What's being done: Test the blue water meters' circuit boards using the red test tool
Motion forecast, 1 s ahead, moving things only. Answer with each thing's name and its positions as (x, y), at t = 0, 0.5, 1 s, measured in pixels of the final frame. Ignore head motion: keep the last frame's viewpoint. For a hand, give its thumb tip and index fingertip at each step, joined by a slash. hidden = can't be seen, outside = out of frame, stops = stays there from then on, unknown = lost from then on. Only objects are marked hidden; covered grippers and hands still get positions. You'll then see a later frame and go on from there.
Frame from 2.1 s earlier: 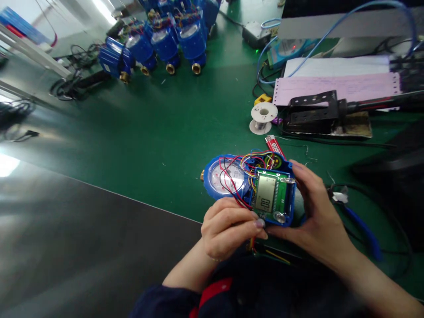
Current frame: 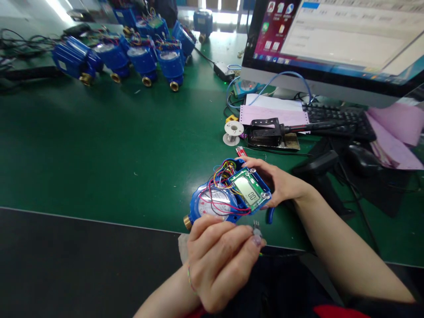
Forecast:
blue water meter with open circuit board: (231, 196) (229, 204) (232, 208)
multicolored test cable with pin connector: (258, 240) (259, 248) (259, 257)
right hand: (264, 214)/(244, 168) (255, 230)/(253, 184) (256, 234)/(256, 188)

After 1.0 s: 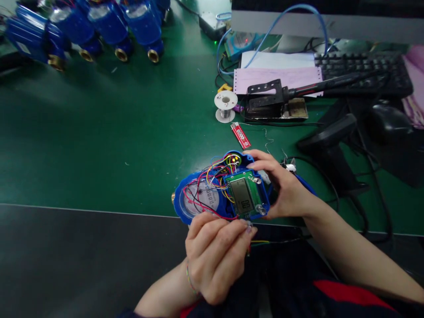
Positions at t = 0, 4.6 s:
black computer mouse: (388, 122) (399, 115)
right hand: (252, 217)/(248, 169) (368, 127)/(375, 114)

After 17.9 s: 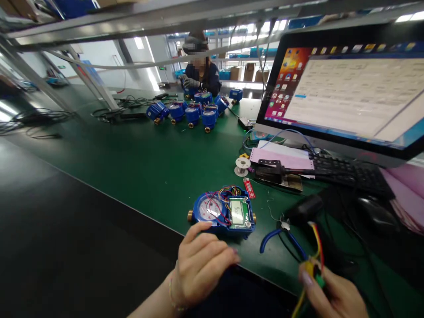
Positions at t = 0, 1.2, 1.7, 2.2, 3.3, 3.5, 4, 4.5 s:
blue water meter with open circuit board: (223, 212) (227, 214) (226, 214) (226, 215) (229, 224) (237, 222) (244, 224) (242, 223)
red lighter: (249, 188) (249, 188) (249, 188) (249, 188) (270, 193) (282, 206) (292, 227) (294, 204)
left hand: (231, 252)/(235, 254) (224, 190)/(222, 195) (224, 190)/(222, 195) (225, 193)/(224, 196) (212, 219)/(212, 203) (221, 222)/(220, 205) (239, 233)/(234, 213) (236, 228)/(233, 209)

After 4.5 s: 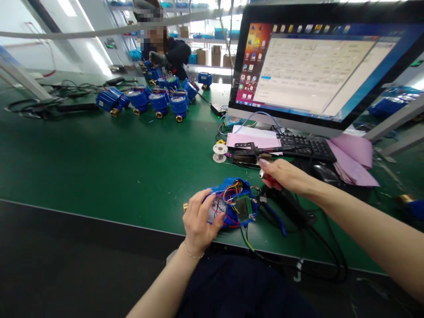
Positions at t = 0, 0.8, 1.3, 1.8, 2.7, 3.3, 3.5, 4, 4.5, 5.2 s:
blue water meter with open circuit board: (225, 206) (220, 189) (221, 188) (222, 188) (221, 188) (223, 191) (223, 191) (217, 191) (215, 185) (188, 178)
red lighter: (269, 178) (244, 170) (242, 169) (237, 168) (256, 160) (253, 170) (254, 170) (271, 184) (244, 191) (223, 164)
left hand: (220, 212)/(214, 194) (214, 163)/(216, 158) (216, 163)/(217, 157) (217, 163)/(218, 158) (214, 164)/(218, 161) (232, 169)/(230, 172) (231, 169)/(230, 172) (204, 163)/(215, 151) (199, 170)/(203, 164) (192, 196)/(171, 180)
right hand: (256, 161)/(269, 191) (233, 162)/(244, 175) (232, 163)/(244, 174) (228, 160)/(241, 167) (238, 167)/(241, 168) (234, 173)/(239, 173) (236, 173)/(239, 174) (254, 180)/(254, 179) (234, 197)/(239, 194) (214, 168)/(217, 167)

